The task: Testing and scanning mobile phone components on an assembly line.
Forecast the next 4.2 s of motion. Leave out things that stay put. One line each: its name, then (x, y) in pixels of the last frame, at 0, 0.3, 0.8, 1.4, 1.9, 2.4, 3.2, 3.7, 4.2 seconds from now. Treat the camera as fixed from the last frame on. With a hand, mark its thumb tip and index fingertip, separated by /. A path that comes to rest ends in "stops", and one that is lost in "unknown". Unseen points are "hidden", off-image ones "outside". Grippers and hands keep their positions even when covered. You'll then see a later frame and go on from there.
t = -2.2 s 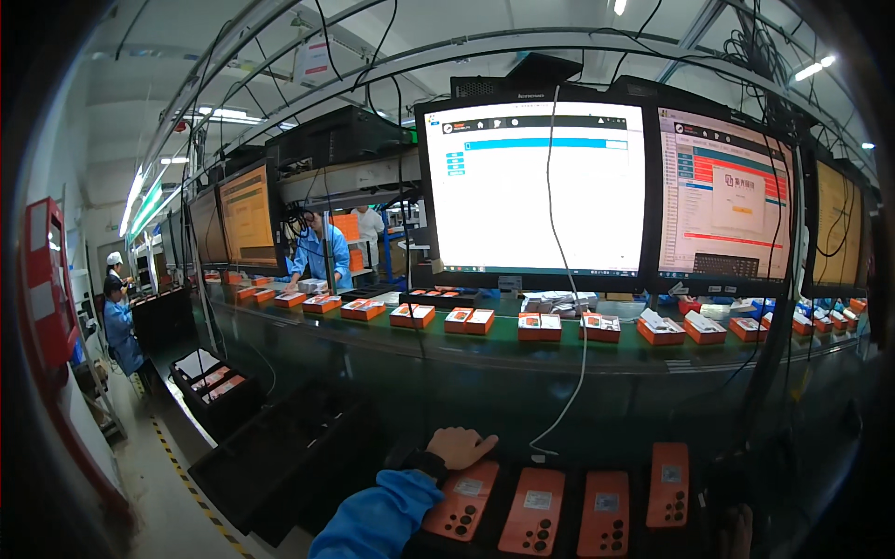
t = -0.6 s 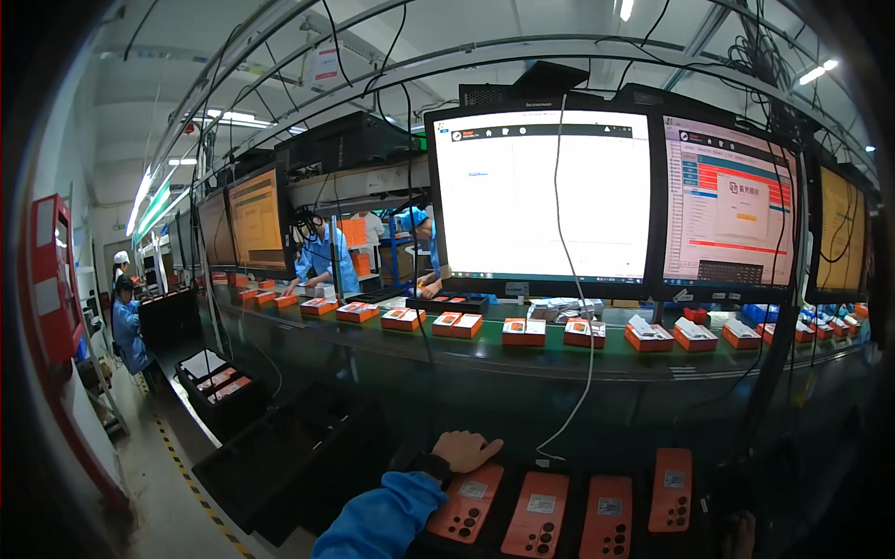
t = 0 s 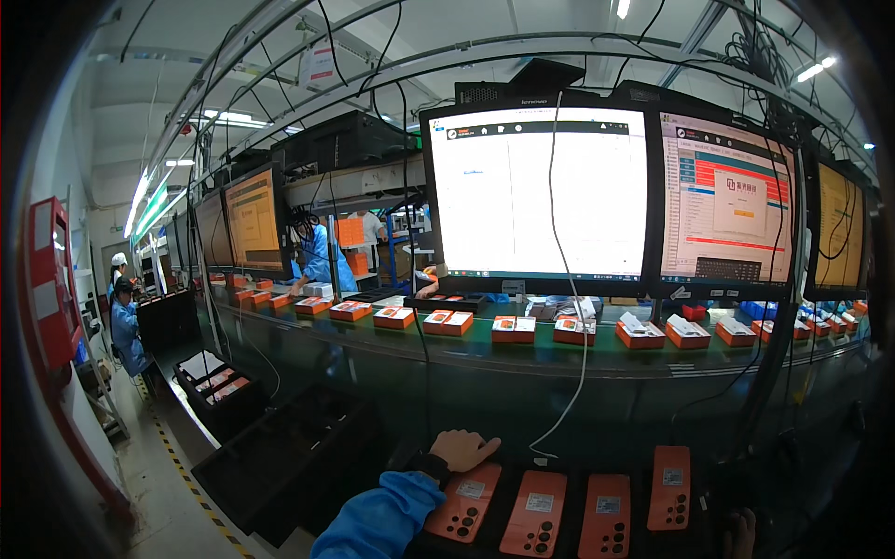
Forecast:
left hand: (497, 444)/(482, 451) (497, 444)/(482, 453) (495, 444)/(480, 451) (478, 451)/(474, 450) (453, 446)/(457, 440) (457, 444)/(453, 444) (466, 451)/(465, 447) (472, 449)/(466, 449) (478, 450)/(460, 450)
right hand: (730, 533)/(739, 514) (730, 534)/(738, 514) (733, 537)/(739, 517) (726, 543)/(733, 522) (719, 543)/(729, 521) stops

